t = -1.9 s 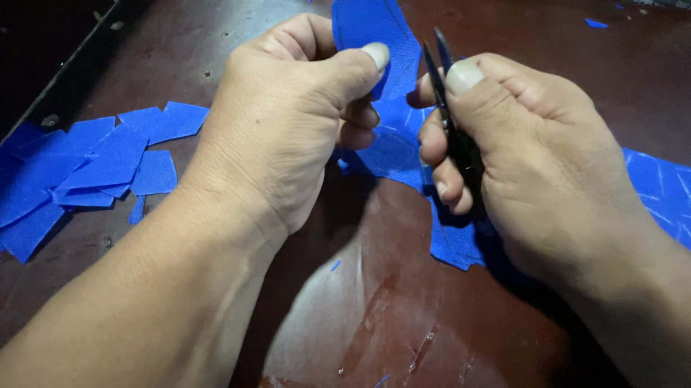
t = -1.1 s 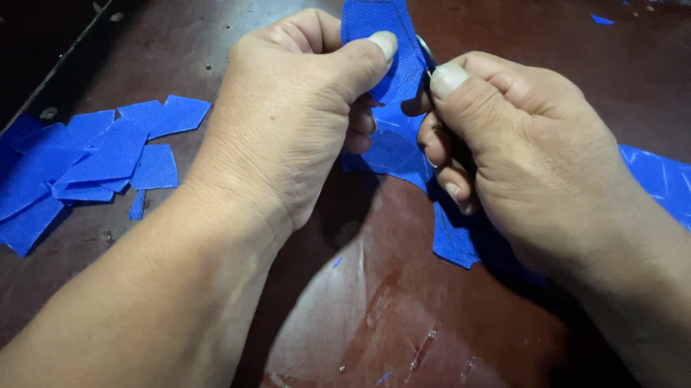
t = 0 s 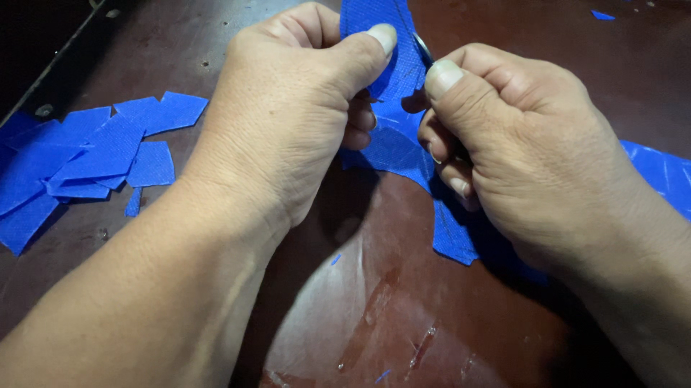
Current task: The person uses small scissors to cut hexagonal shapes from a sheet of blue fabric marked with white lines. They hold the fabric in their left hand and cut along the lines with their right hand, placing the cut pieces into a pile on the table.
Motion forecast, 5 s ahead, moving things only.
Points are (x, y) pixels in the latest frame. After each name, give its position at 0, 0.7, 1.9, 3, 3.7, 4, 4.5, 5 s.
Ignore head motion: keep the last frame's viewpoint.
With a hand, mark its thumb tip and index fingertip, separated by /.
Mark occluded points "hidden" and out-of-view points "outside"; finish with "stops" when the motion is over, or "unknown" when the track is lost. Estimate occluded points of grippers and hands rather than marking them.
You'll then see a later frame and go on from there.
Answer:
small blue fabric piece: (384, 43) (391, 48) (394, 51) (396, 39) (396, 46) (399, 42) (408, 41) (407, 42)
left hand: (392, 30)/(370, 65) (398, 37)/(381, 65) (391, 17)/(369, 62) (395, 24)/(365, 67) (397, 40)/(380, 68) (396, 37)/(384, 68) (402, 37)/(383, 76) (402, 34)/(373, 68)
right hand: (429, 62)/(435, 122) (432, 59)/(443, 135) (427, 60)/(438, 132) (431, 60)/(437, 126) (434, 70)/(423, 127) (435, 68)/(427, 119) (449, 64)/(445, 122) (446, 60)/(442, 120)

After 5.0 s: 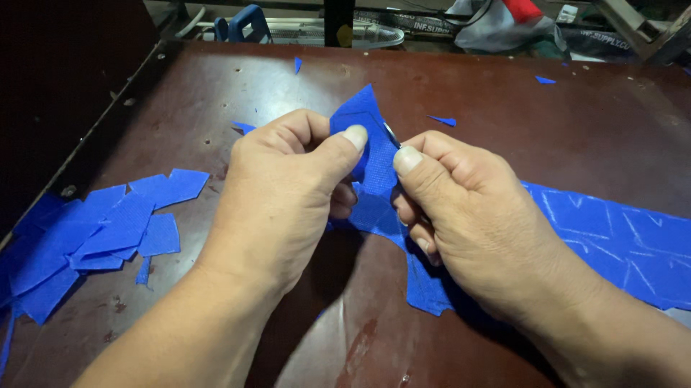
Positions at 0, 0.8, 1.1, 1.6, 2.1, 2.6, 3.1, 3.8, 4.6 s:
small black scissors: (418, 205) (414, 156) (421, 156) (413, 173) (403, 171) (404, 172) (409, 169) stops
small blue fabric piece: (365, 138) (341, 105) (340, 111) (343, 102) (343, 103) (353, 112) (366, 126) (363, 118) (364, 121)
left hand: (362, 131)/(340, 160) (337, 97)/(314, 122) (336, 101)/(318, 128) (337, 91)/(318, 123) (338, 91)/(322, 123) (348, 99)/(337, 125) (367, 109)/(347, 140) (360, 100)/(342, 136) (361, 103)/(346, 138)
right hand: (398, 148)/(399, 194) (406, 100)/(381, 126) (412, 102)/(382, 116) (401, 128)/(373, 140) (390, 127)/(381, 174) (390, 123)/(382, 179) (389, 121)/(393, 168) (391, 122)/(393, 167) (391, 122)/(389, 159)

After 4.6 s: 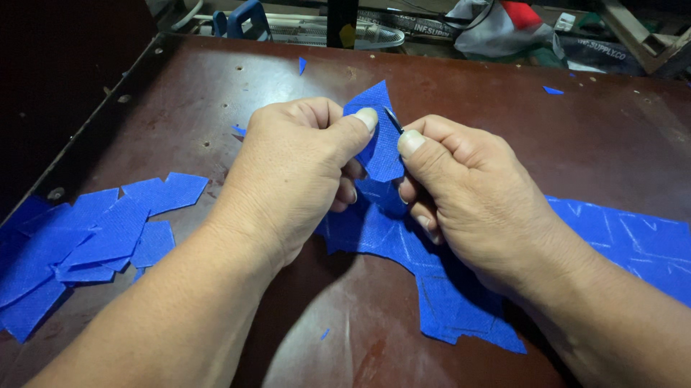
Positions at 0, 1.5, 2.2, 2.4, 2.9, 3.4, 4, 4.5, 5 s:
small black scissors: (422, 186) (422, 183) (422, 184) (421, 184) (433, 173) (433, 178) (439, 177) (434, 179) (433, 175)
small blue fabric piece: (375, 130) (384, 137) (388, 143) (387, 142) (373, 146) (347, 110) (345, 105) (353, 109) (351, 107)
left hand: (372, 112)/(356, 148) (384, 119)/(358, 155) (387, 121)/(355, 160) (387, 119)/(355, 160) (371, 137)/(364, 144) (352, 125)/(352, 123) (346, 113)/(340, 126) (349, 123)/(355, 123) (342, 114)/(347, 121)
right hand: (402, 132)/(399, 171) (404, 132)/(407, 171) (404, 127)/(397, 167) (402, 127)/(392, 166) (422, 123)/(399, 145) (427, 120)/(389, 140) (435, 123)/(400, 121) (427, 127)/(395, 121) (432, 125)/(396, 112)

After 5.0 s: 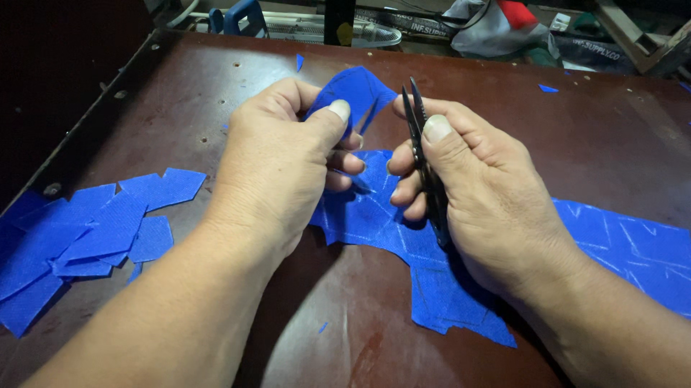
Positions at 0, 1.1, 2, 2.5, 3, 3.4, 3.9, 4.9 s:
small black scissors: (430, 170) (416, 182) (423, 174) stops
small blue fabric piece: (349, 102) (356, 109) (375, 124) (370, 123) (371, 127) (372, 126) (373, 126) (376, 130)
left hand: (340, 110)/(345, 117) (350, 111)/(345, 113) (370, 133)/(370, 122) (359, 108)/(356, 132) (367, 109)/(360, 135) (365, 109)/(362, 135) (368, 107)/(362, 137) (378, 109)/(363, 138)
right hand: (429, 120)/(394, 108) (404, 136)/(372, 155) (401, 126)/(405, 171) (405, 124)/(383, 152) (403, 128)/(393, 156) (403, 129)/(387, 155) (402, 130)/(392, 156) (402, 125)/(409, 163)

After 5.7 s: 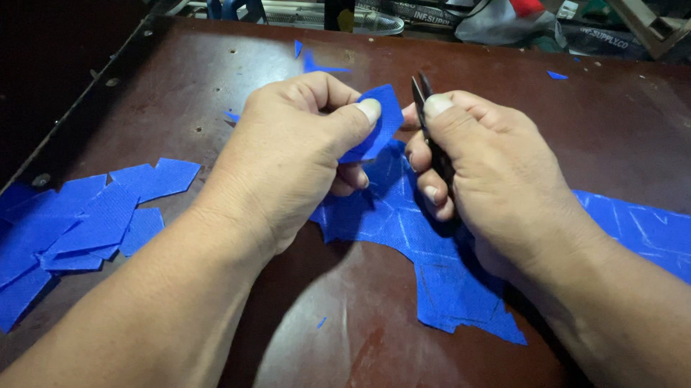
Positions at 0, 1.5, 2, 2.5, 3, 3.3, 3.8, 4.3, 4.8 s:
small black scissors: (437, 153) (432, 168) (421, 168) stops
small blue fabric piece: (375, 122) (355, 84) (345, 81) (350, 87) (354, 90) (355, 92) (356, 92) (360, 94) (360, 97)
left hand: (377, 102)/(364, 122) (352, 97)/(344, 107) (349, 84)/(327, 107) (360, 97)/(332, 112) (363, 100)/(328, 111) (365, 102)/(337, 114) (367, 107)/(332, 115) (371, 109)/(339, 116) (364, 94)/(342, 118)
right hand: (428, 97)/(403, 119) (417, 115)/(390, 121) (406, 114)/(379, 141) (408, 110)/(379, 144) (405, 113)/(385, 145) (405, 113)/(384, 145) (401, 116)/(386, 145) (401, 113)/(397, 152) (400, 113)/(405, 159)

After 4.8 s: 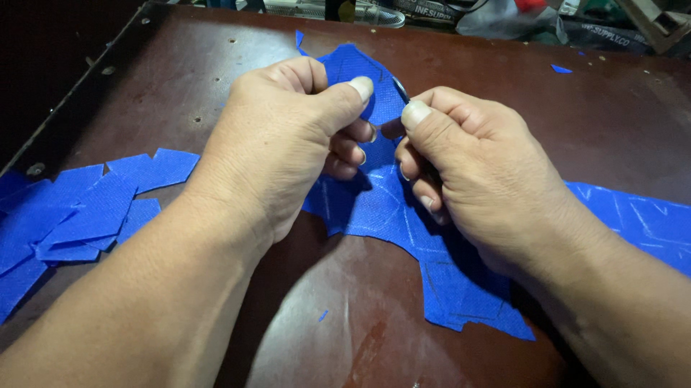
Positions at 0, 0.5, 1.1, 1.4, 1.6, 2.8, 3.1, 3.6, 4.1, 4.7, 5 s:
small blue fabric piece: (364, 86) (368, 92) (372, 95) (366, 92) (361, 82) (368, 70) (373, 75) (376, 76) (377, 75) (375, 73) (364, 69)
left hand: (368, 83)/(344, 107) (372, 89)/(346, 111) (378, 94)/(356, 120) (370, 96)/(365, 108) (364, 103)/(356, 98) (353, 67)/(340, 92) (360, 72)/(347, 97) (359, 71)/(344, 95) (359, 70)/(346, 96) (359, 71)/(346, 97) (350, 83)/(347, 87)
right hand: (404, 103)/(409, 150) (406, 104)/(410, 149) (406, 102)/(410, 142) (418, 96)/(411, 136) (425, 92)/(391, 116) (402, 110)/(378, 143) (396, 115)/(375, 142) (395, 117)/(378, 146) (396, 117)/(379, 148) (393, 120)/(380, 146) (403, 111)/(381, 143)

